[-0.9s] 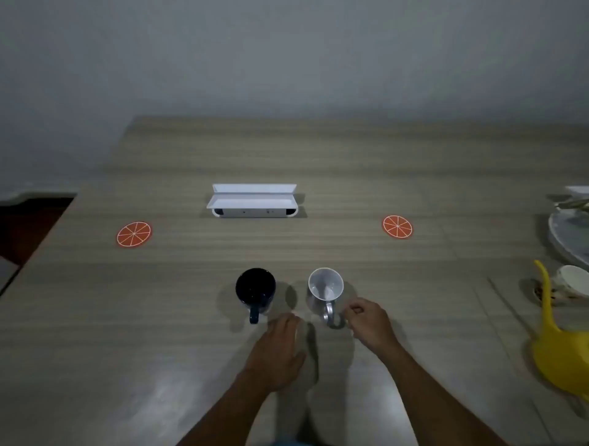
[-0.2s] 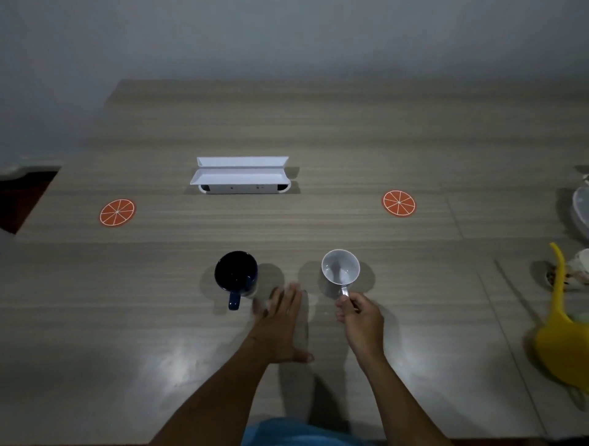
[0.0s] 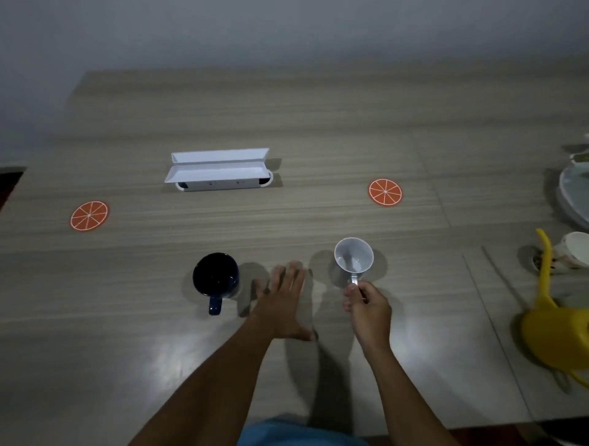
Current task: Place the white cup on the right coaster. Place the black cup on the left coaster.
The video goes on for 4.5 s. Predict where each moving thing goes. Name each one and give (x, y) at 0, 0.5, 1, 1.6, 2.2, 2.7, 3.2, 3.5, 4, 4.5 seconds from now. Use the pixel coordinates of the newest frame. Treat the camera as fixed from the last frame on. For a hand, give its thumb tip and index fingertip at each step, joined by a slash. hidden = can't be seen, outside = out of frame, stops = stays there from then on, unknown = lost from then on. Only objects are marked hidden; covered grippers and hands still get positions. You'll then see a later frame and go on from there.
white cup: (352, 260) (372, 228) (396, 181) (391, 172) (395, 175) stops
left hand: (316, 337)/(302, 266) (325, 309)/(321, 244) (325, 309)/(321, 242) (325, 307)/(319, 241) (325, 307)/(320, 240) (325, 307)/(319, 241) (326, 307)/(319, 241) (306, 312)/(297, 273) (220, 328)/(208, 315) (212, 308)/(213, 307)
right hand: (352, 288)/(345, 295) (374, 252)/(368, 254) (398, 201)/(391, 202) (392, 188)/(386, 193) (397, 189)/(390, 194) (398, 190)/(391, 195) (379, 240)/(382, 235) (326, 299)/(336, 277) (270, 344)/(296, 303) (250, 348)/(276, 308)

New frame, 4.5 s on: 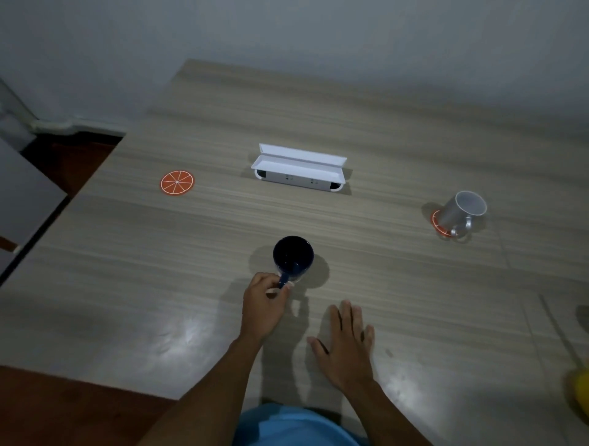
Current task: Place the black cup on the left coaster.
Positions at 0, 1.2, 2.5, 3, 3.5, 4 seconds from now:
black cup: (293, 258) (161, 163) (167, 165) stops
left hand: (288, 286)/(289, 286) (148, 177)/(152, 178) (159, 180)/(162, 183) (160, 178)/(163, 181) (160, 178)/(163, 181) (160, 178)/(158, 180)
right hand: (312, 333)/(336, 304) (211, 253)/(234, 232) (223, 252)/(236, 233) stops

